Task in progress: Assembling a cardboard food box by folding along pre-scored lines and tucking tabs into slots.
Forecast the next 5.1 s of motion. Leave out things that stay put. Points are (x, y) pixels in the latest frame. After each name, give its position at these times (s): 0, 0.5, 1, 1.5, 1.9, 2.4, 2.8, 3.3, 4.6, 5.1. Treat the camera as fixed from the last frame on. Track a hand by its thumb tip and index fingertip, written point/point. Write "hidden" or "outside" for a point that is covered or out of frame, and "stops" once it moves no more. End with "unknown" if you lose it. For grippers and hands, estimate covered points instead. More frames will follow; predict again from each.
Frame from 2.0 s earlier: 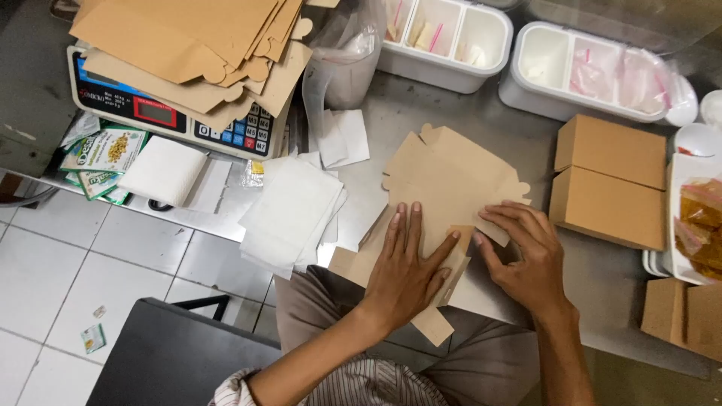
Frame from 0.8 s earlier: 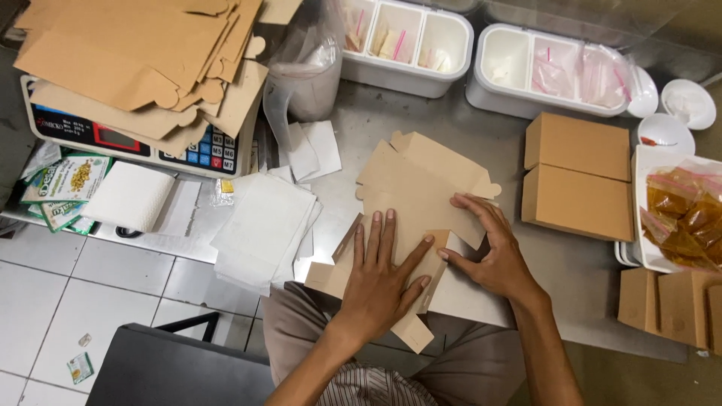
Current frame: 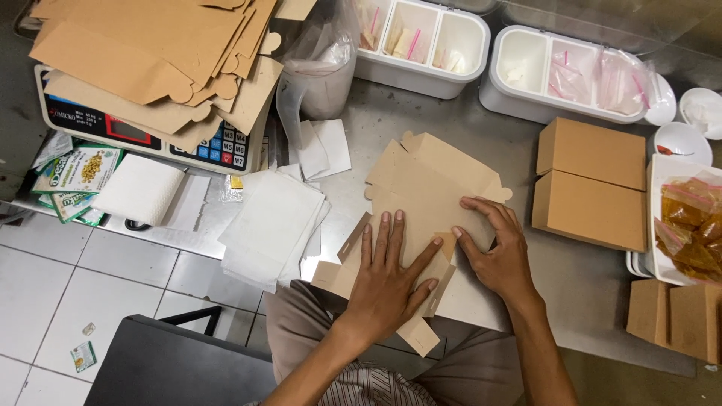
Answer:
flat brown die-cut cardboard box blank: (415, 230) (413, 233) (411, 231) (411, 233) (413, 233) (410, 234) (412, 235) (408, 233) (448, 239) (443, 236)
left hand: (436, 280)/(442, 236) (436, 282)/(437, 241) (436, 280)/(438, 239) (435, 280)/(441, 239) (437, 282)/(441, 239) (435, 279)/(442, 237) (435, 279)/(442, 237) (388, 218)/(364, 184) (407, 228)/(410, 204) (405, 231)/(410, 197)
right hand: (457, 228)/(462, 202) (447, 254)/(460, 206) (452, 240)/(459, 203) (456, 239)/(461, 208) (449, 252)/(454, 216) (450, 246)/(453, 213) (454, 237)/(454, 214) (451, 231)/(443, 206) (425, 231)/(419, 201) (423, 229)/(416, 199)

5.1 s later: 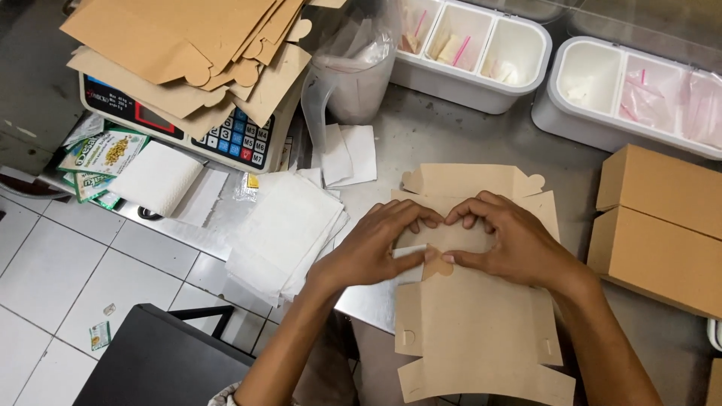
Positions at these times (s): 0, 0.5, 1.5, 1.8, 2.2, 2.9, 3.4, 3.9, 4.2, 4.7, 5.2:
flat brown die-cut cardboard box blank: (476, 272) (477, 273) (480, 275) (481, 279) (480, 282) (483, 276) (481, 275) (480, 278) (482, 281) (479, 282) outside
left hand: (431, 260)/(441, 222) (431, 277)/(444, 226) (432, 283)/(449, 227) (432, 256)/(443, 231) (432, 278)/(444, 236) (435, 270)/(448, 237) (430, 268)/(447, 229) (434, 254)/(446, 233) (432, 282)/(446, 251) (416, 278)/(425, 257) (396, 335)/(388, 314)
right hand: (453, 261)/(448, 225) (455, 259)/(449, 225) (458, 263)/(451, 228) (455, 262)/(451, 229) (453, 263)/(449, 227) (458, 261)/(453, 226) (459, 262)/(453, 227) (458, 262)/(453, 228) (466, 265)/(459, 229) (539, 277)/(510, 265) (628, 388)/(626, 373)

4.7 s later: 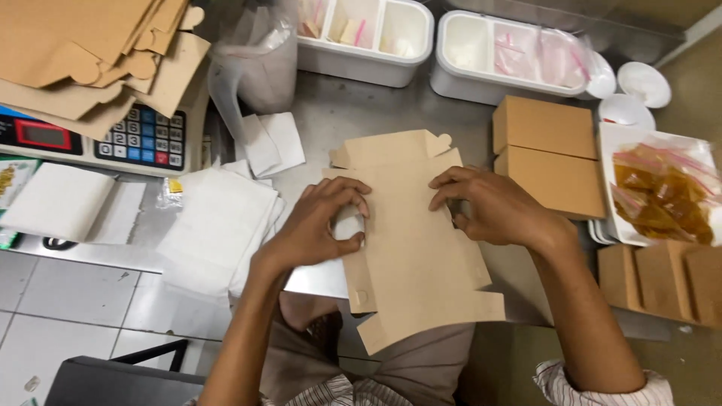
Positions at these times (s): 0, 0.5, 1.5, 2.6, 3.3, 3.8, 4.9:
flat brown die-cut cardboard box blank: (413, 233) (425, 323) (390, 232) stops
left hand: (358, 243)/(362, 221) (341, 281)/(331, 264) (424, 277)/(425, 234) (427, 269)/(422, 231) (430, 273)/(424, 235) (429, 272)/(421, 234) (423, 276)/(421, 236)
right hand: (460, 218)/(436, 214) (525, 269)/(522, 258) (451, 240)/(452, 214) (437, 222)/(443, 200) (433, 241)/(439, 213) (435, 230)/(437, 209) (432, 241)/(437, 210)

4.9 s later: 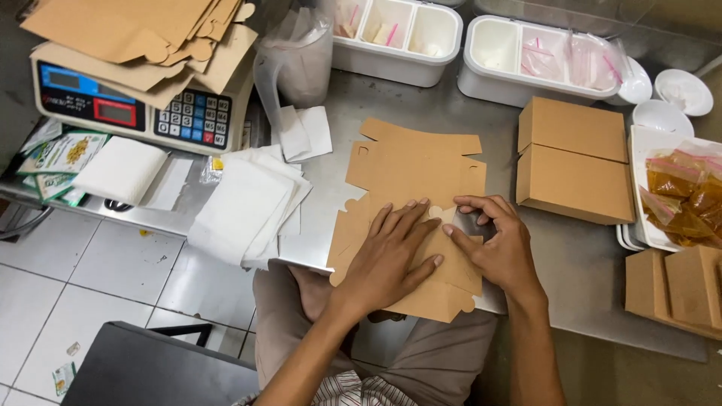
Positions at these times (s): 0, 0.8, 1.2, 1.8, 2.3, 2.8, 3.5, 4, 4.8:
left hand: (436, 260)/(437, 223) (365, 227)/(361, 198) (367, 224)/(352, 201) (358, 223)/(340, 208) (359, 222)/(342, 210) (362, 224)/(352, 206) (375, 214)/(359, 182) (357, 201)/(352, 171) (368, 221)/(359, 172)
right hand: (448, 230)/(455, 201) (417, 195)/(376, 176) (390, 186)/(374, 173) (391, 189)/(373, 176) (391, 189)/(375, 176) (391, 189)/(374, 176) (391, 189)/(374, 177) (382, 201)/(378, 174) (380, 199)/(377, 173)

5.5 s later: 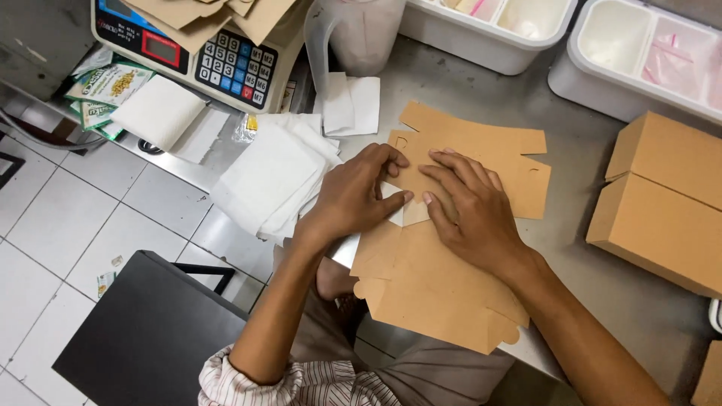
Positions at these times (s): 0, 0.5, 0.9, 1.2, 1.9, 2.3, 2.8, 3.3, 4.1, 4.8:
flat brown die-cut cardboard box blank: (451, 223) (451, 223) (450, 225) (449, 223) (448, 225) (449, 223) (448, 222) (449, 226) (479, 218) (444, 258)
left hand: (400, 201)/(403, 166) (400, 225)/(403, 171) (395, 201)/(399, 169) (397, 209)/(401, 170) (398, 215)/(400, 168) (399, 198)/(401, 165) (397, 224)/(401, 171) (385, 223)/(405, 202) (395, 166)/(398, 146) (431, 254)/(409, 222)
right hand: (427, 197)/(420, 172) (427, 197)/(419, 172) (427, 197)/(420, 172) (426, 196)/(419, 172) (426, 196)/(419, 172) (425, 195)/(419, 171) (425, 196)/(419, 172) (538, 237)/(481, 211) (578, 233)/(600, 262) (496, 275)/(492, 271)

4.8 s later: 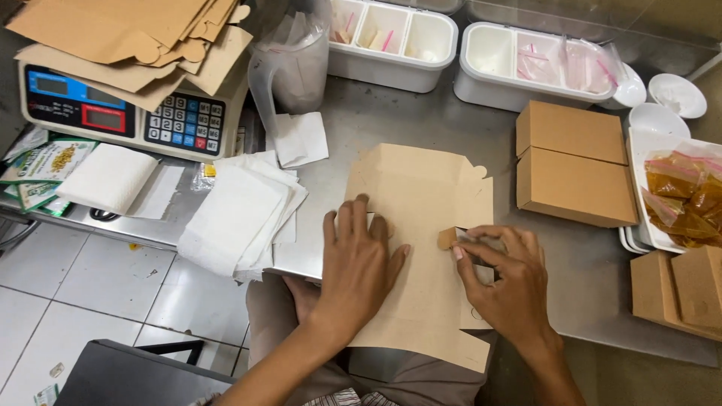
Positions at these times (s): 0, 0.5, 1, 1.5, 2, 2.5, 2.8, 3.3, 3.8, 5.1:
flat brown die-cut cardboard box blank: (415, 248) (421, 243) (388, 243) (368, 250) (369, 250) (370, 246) (371, 246) (370, 245) (371, 241) (397, 252)
left hand: (404, 248)/(377, 226) (415, 249)/(400, 214) (426, 267)/(417, 211) (426, 282)/(419, 232) (424, 279)/(417, 230) (425, 276)/(417, 229) (424, 276)/(418, 229) (423, 274)/(418, 228) (426, 274)/(420, 227) (440, 290)/(438, 246)
right hand: (461, 251)/(457, 248) (471, 228)/(462, 226) (431, 239)/(418, 236) (441, 206)/(436, 188) (437, 218)/(438, 180) (427, 245)/(435, 177) (434, 221)/(438, 176) (448, 198)/(439, 176) (428, 237)/(434, 176) (496, 273)/(479, 237)

